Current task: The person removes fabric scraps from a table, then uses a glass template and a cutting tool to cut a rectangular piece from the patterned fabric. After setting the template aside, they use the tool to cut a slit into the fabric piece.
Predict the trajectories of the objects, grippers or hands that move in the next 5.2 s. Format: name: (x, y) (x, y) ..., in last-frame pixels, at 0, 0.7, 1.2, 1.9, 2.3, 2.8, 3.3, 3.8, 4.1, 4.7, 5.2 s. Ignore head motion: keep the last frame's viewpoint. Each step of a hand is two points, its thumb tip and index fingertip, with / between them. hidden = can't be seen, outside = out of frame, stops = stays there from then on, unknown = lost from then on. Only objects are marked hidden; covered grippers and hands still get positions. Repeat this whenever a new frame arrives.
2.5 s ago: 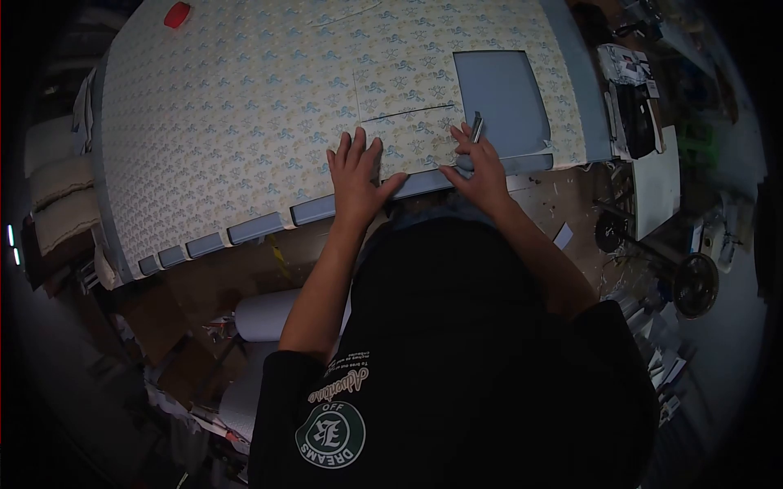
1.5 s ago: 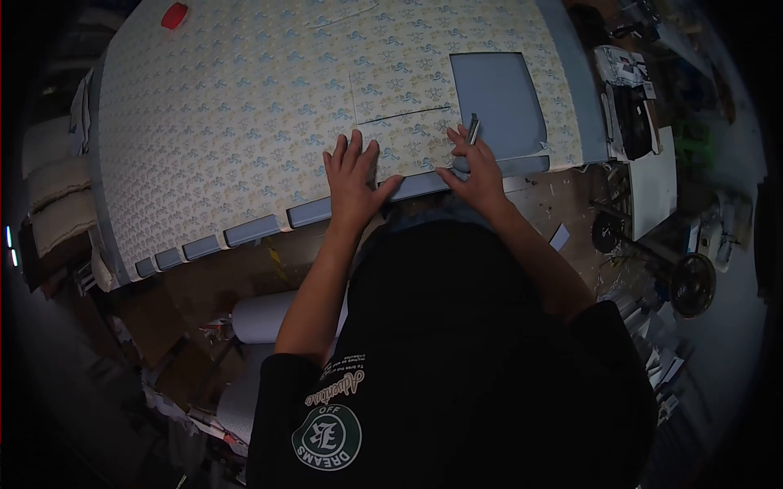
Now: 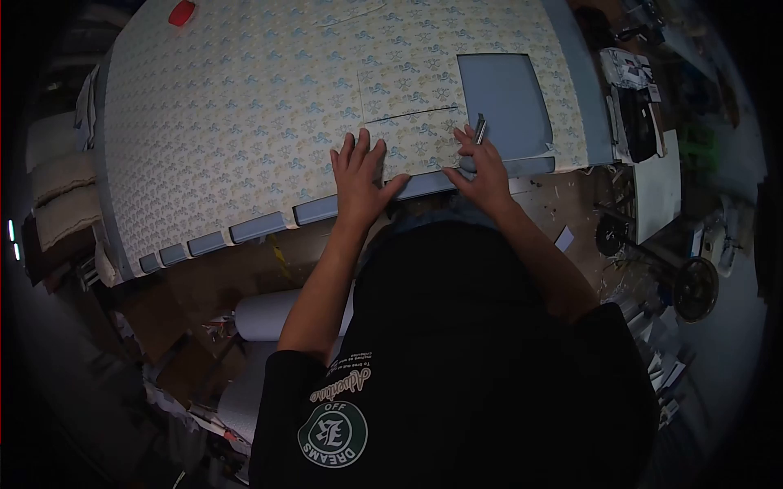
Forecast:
grey-handled cutting tool: (473, 143) (474, 142) hidden hidden (500, 149) (502, 158) (481, 165) (479, 168) (479, 171) (482, 156) (485, 155)

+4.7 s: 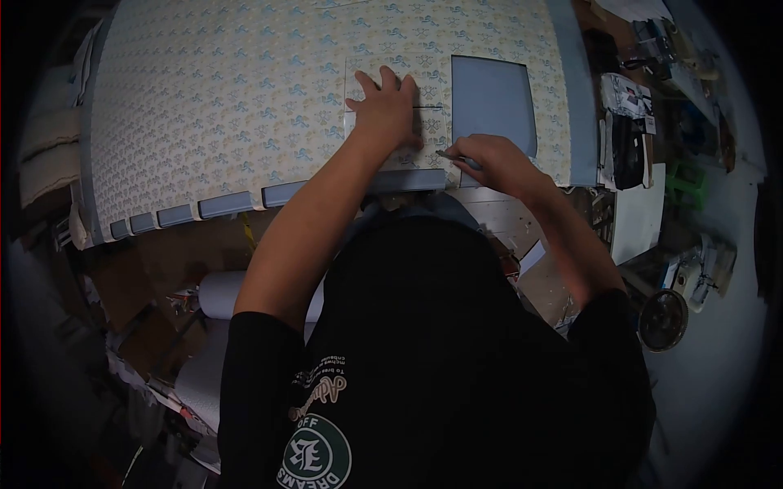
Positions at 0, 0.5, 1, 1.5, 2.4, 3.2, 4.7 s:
grey-handled cutting tool: (460, 160) (463, 160) (464, 161) (473, 166) (453, 170) (462, 140) (421, 42)
left hand: (416, 146)/(406, 82) (411, 143)/(407, 80) (411, 144)/(408, 78) (418, 141)/(416, 73) (427, 141)/(416, 64) stops
right hand: (456, 164)/(458, 155) (459, 165)/(460, 155) (456, 165)/(457, 160) (463, 167)/(470, 160) (447, 167)/(459, 166) (454, 137)/(465, 133) (422, 50)/(417, 40)

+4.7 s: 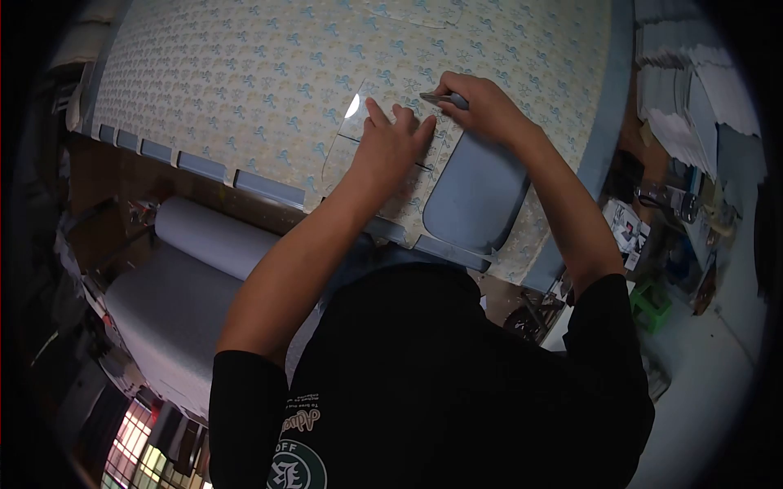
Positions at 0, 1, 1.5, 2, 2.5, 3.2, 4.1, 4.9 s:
grey-handled cutting tool: (445, 99) (391, 69) (366, 59) (347, 89) (312, 152) (305, 171) (333, 173) (328, 179)
left hand: (397, 182)/(427, 112) (401, 161)/(404, 116) (385, 165)/(375, 118) (385, 169)/(372, 122) (384, 162)/(366, 123) (381, 162)/(369, 127) (386, 199)/(364, 182) (397, 197)/(364, 178)
right hand: (441, 107)/(442, 94) (387, 76)/(387, 67) (371, 66)/(365, 62) (352, 96)/(346, 91) (319, 156)/(311, 153) (317, 173)/(309, 173) (337, 182)/(330, 174) (333, 186)/(327, 179)

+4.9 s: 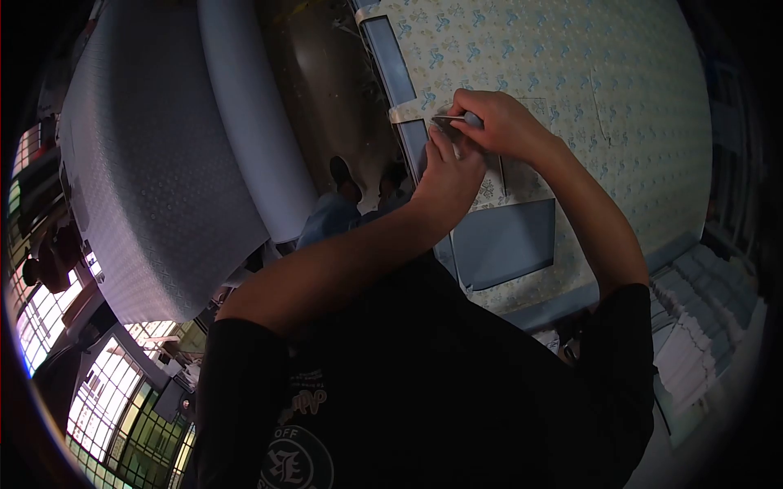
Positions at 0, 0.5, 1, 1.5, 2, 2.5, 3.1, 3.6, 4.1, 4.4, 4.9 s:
grey-handled cutting tool: (460, 119) (462, 120) (466, 129) (457, 125) (454, 122) (501, 172) (469, 219) (466, 220) (451, 206) (443, 190) (438, 159)
left hand: (462, 184)/(463, 146) (462, 176)/(465, 147) (453, 197)/(450, 147) (440, 200)/(435, 159) (443, 202)/(433, 165) (444, 172)/(450, 149) (448, 169)/(472, 132) (449, 167)/(468, 138) (450, 166)/(471, 137) (445, 162)/(470, 137) (444, 124)/(459, 128)
right hand: (457, 127)/(459, 118) (456, 128)/(458, 119) (456, 131)/(464, 123) (446, 127)/(458, 120) (443, 121)/(455, 116) (490, 173)/(498, 166) (462, 225)/(464, 215) (460, 225)/(464, 215) (444, 205)/(452, 199) (436, 185)/(446, 181) (429, 159)/(442, 157)

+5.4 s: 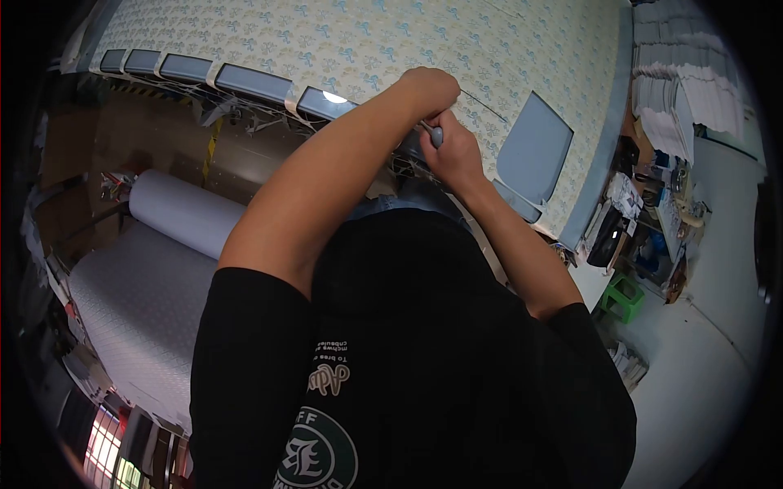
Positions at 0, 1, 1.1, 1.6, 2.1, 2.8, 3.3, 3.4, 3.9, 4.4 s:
clear glass template: (467, 94) (387, 47) (376, 44) (372, 47) (377, 45) (373, 59) (384, 52) stops
grey-handled cutting tool: (432, 132) (472, 129) (467, 124) (478, 102) (684, 66) (410, 91) (427, 94) (423, 102) (416, 104) (411, 105)
rectangular patterned fabric piece: hidden (478, 92) (478, 92) (476, 90) outside outside outside hidden hidden hidden
left hand: (425, 115)/(435, 108) (335, 54)/(336, 24) (323, 51)/(321, 21) (314, 54)/(308, 29) (321, 50)/(315, 22) (317, 84)/(316, 46) (335, 99)/(347, 51) (334, 100)/(346, 54) (330, 94)/(341, 52) (327, 92)/(340, 52)
right hand: (419, 133)/(429, 122) (459, 155)/(470, 142) (456, 149)/(462, 129) (472, 132)/(475, 114) (656, 45)/(675, 57) (370, 114)/(398, 82) (387, 110)/(414, 82) (382, 115)/(406, 96) (380, 116)/(399, 105) (369, 114)/(393, 106)

